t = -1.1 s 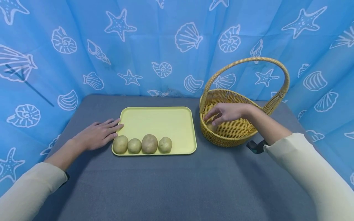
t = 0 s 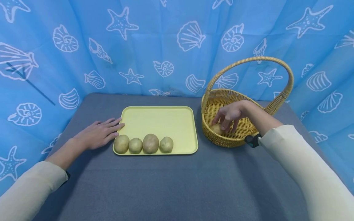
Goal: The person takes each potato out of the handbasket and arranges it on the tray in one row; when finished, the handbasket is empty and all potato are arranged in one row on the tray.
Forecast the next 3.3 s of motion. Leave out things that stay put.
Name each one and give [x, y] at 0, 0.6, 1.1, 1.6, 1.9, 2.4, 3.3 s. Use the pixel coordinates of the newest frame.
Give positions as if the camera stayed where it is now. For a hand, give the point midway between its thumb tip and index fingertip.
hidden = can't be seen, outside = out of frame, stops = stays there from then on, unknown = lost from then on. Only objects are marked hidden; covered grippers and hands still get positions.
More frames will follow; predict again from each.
oval yellow-brown potato: [217, 129] [217, 128] [217, 117] [205, 116] [195, 128] [184, 142] [180, 146]
right hand: [221, 127] [221, 128] [221, 115] [210, 115] [200, 126] [189, 140] [186, 142]

